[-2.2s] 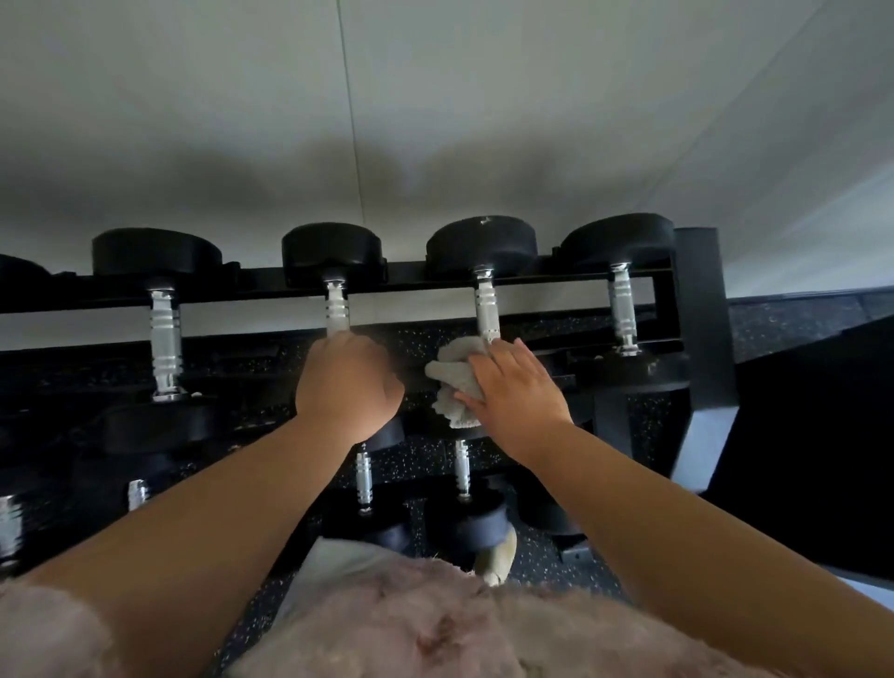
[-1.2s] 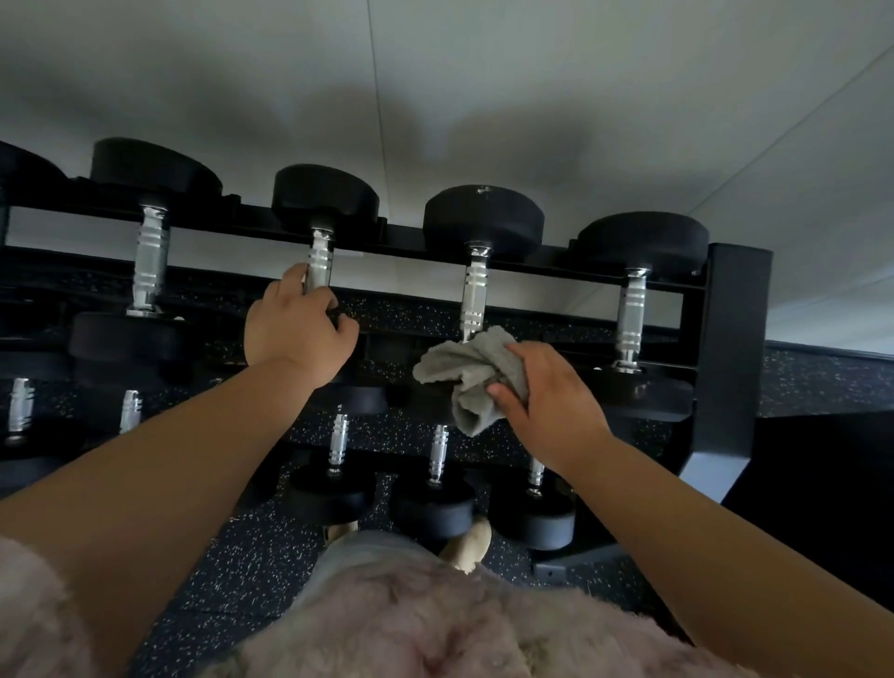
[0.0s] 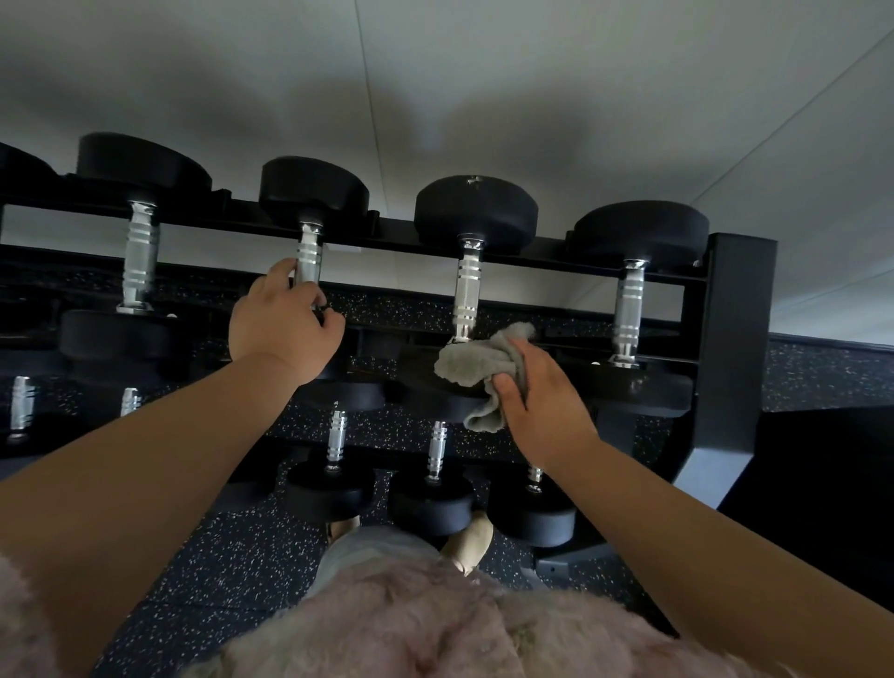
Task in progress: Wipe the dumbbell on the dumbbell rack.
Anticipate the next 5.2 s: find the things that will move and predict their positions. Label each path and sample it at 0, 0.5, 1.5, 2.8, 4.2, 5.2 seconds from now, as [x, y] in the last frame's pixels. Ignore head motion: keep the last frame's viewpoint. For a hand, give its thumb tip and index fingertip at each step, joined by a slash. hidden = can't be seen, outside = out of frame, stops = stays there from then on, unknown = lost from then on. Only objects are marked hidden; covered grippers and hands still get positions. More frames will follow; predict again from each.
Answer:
gray cleaning cloth: [486, 370] [465, 350] [450, 324] [452, 294] [512, 219] [423, 203]
right hand: [496, 373]/[503, 338] [463, 352]/[453, 345] [426, 284]/[467, 253] [453, 253]/[469, 280] [546, 184]/[546, 211] [420, 176]/[441, 171]

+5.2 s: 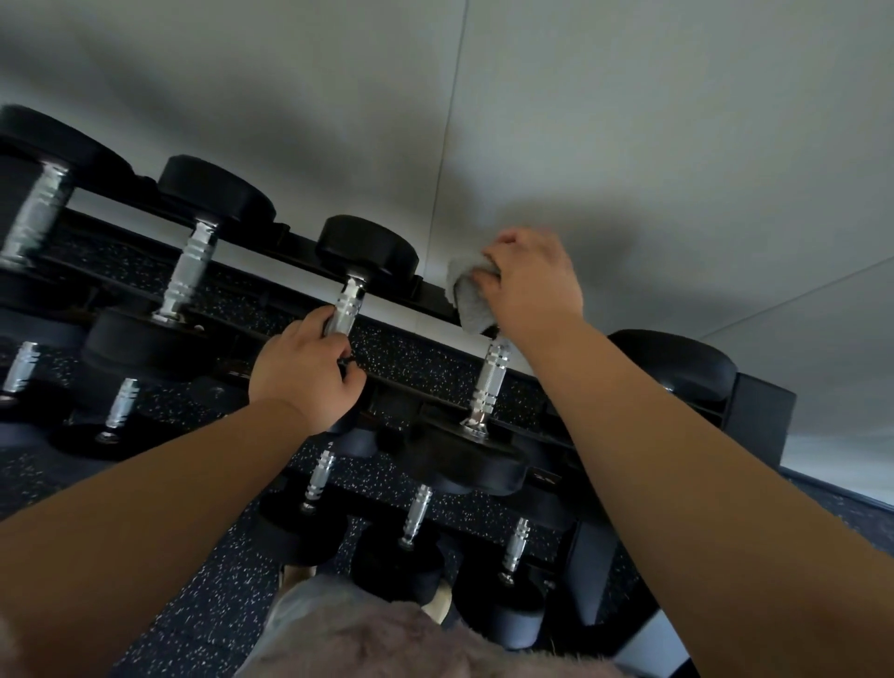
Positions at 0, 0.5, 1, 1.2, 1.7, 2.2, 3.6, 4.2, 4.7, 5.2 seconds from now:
gray cleaning cloth: [471, 289] [487, 299] [492, 296] [476, 288] [502, 294] [479, 293] [557, 267] [552, 286] [547, 357] [528, 444]
left hand: [350, 368]/[339, 364] [349, 372]/[339, 369] [347, 372]/[338, 369] [349, 372]/[339, 369] [351, 369]/[339, 366] [350, 370]/[340, 367] [347, 368]/[341, 371] [349, 367]/[339, 368] [356, 365]/[346, 355] [484, 434]/[474, 408]
right hand: [475, 267]/[494, 263] [501, 257]/[505, 266] [508, 271]/[532, 254] [461, 281]/[472, 261] [482, 300]/[509, 259] [470, 311]/[479, 257] [571, 277]/[561, 263] [544, 306]/[558, 300] [533, 375]/[549, 368] [530, 461]/[545, 451]

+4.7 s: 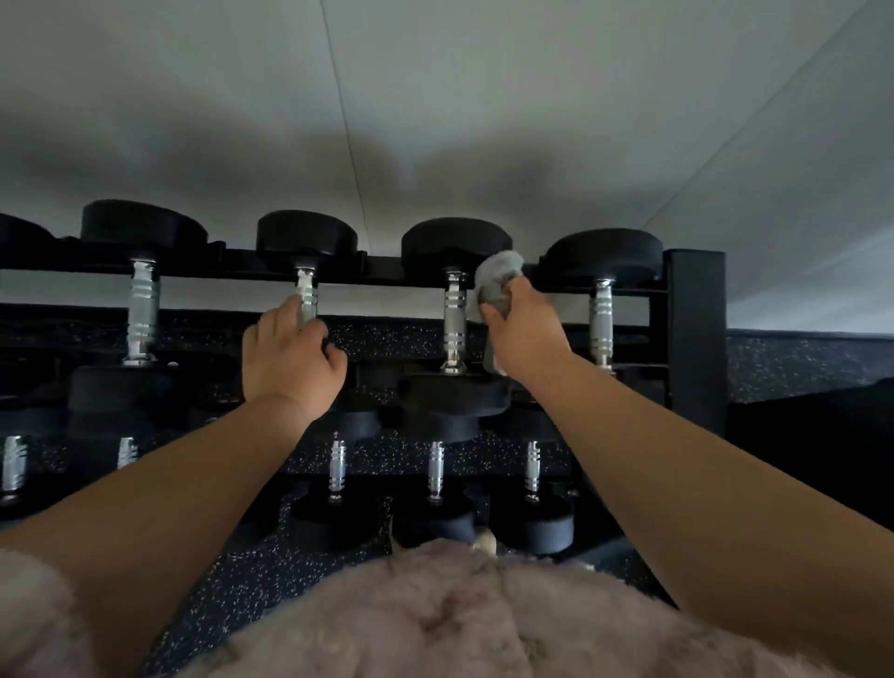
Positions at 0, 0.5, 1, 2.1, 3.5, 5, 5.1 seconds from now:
gray cleaning cloth: [496, 284] [502, 364] [619, 385] [594, 383] [633, 365] [602, 298] [606, 290]
left hand: [329, 347]/[318, 343] [460, 366]/[446, 349] [517, 381]/[487, 366] [499, 350]/[487, 356] [491, 350]/[481, 362] stops
right hand: [488, 303]/[501, 294] [507, 377]/[519, 366] [627, 403]/[628, 372] [565, 406]/[550, 376] [642, 369]/[630, 355] [597, 310]/[611, 310] [596, 293]/[619, 294]

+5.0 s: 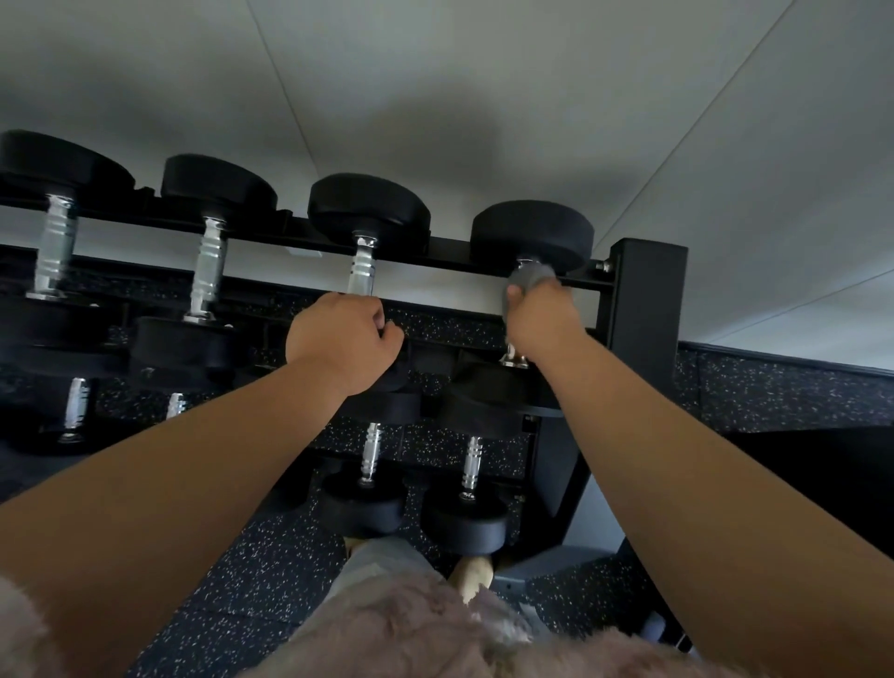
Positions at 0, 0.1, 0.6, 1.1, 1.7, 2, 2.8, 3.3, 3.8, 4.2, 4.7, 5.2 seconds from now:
gray cleaning cloth: [527, 281] [529, 271] [507, 302] [546, 287] [540, 273] [553, 280] [592, 249] [500, 224] [462, 225] [580, 212] [600, 220] [506, 337]
right hand: [516, 292]/[538, 296] [513, 273]/[549, 279] [501, 286]/[532, 295] [565, 312]/[562, 320] [541, 262]/[535, 275] [565, 283]/[563, 294] [619, 241]/[602, 244] [495, 230]/[516, 170] [467, 226]/[463, 199] [603, 192]/[600, 201] [602, 227]/[608, 220] [532, 357]/[527, 339]

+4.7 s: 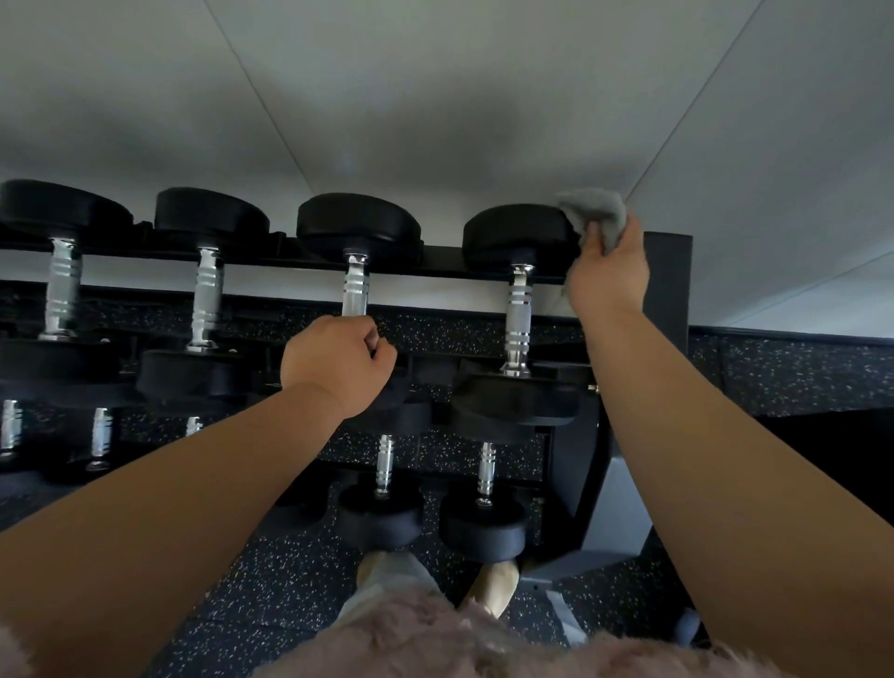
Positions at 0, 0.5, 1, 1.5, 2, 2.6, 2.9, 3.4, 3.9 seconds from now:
gray cleaning cloth: [592, 218] [503, 346] [513, 470] [498, 582] [480, 533] [493, 535] [487, 531] [510, 534] [482, 537]
left hand: [378, 338]/[368, 356] [380, 336]/[371, 350] [379, 339]/[372, 344] [386, 556]/[388, 536] [416, 515]/[406, 503] [411, 521]/[404, 507] [412, 521]/[405, 507] [415, 521]/[408, 510] [420, 512]/[409, 507]
right hand: [594, 226]/[601, 217] [531, 365]/[525, 346] [518, 489]/[537, 448] [501, 591]/[518, 559] [478, 543]/[505, 514] [499, 559]/[509, 524] [469, 547]/[494, 520] [513, 545]/[522, 527] [434, 547]/[444, 522]

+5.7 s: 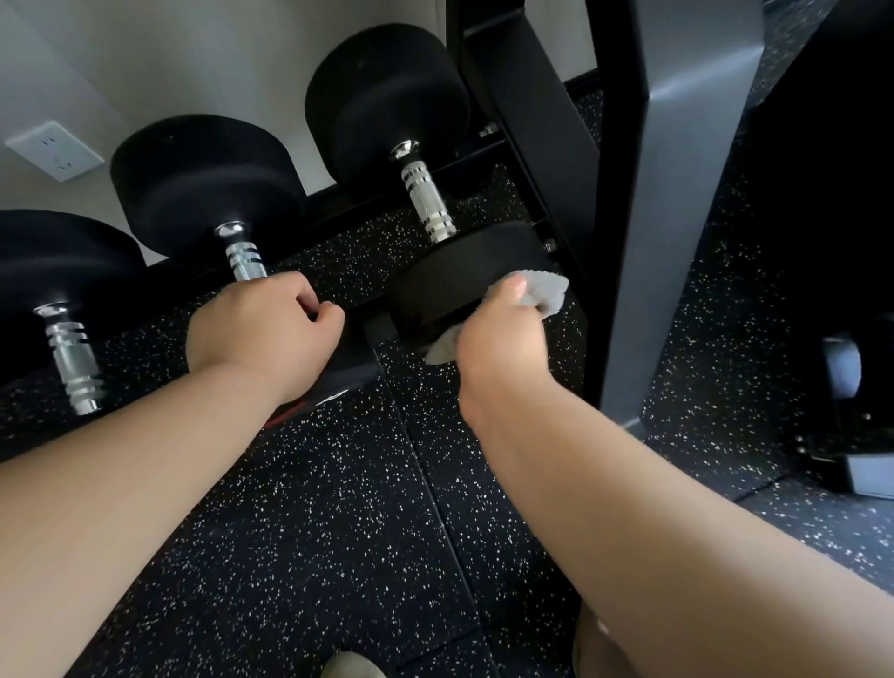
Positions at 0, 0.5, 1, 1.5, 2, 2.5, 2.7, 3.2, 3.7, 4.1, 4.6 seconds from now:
gray cleaning cloth: [517, 303] [512, 309] [505, 316] [548, 260] [487, 239] [416, 265] [405, 263] [404, 185] [402, 171] [419, 204] [425, 212]

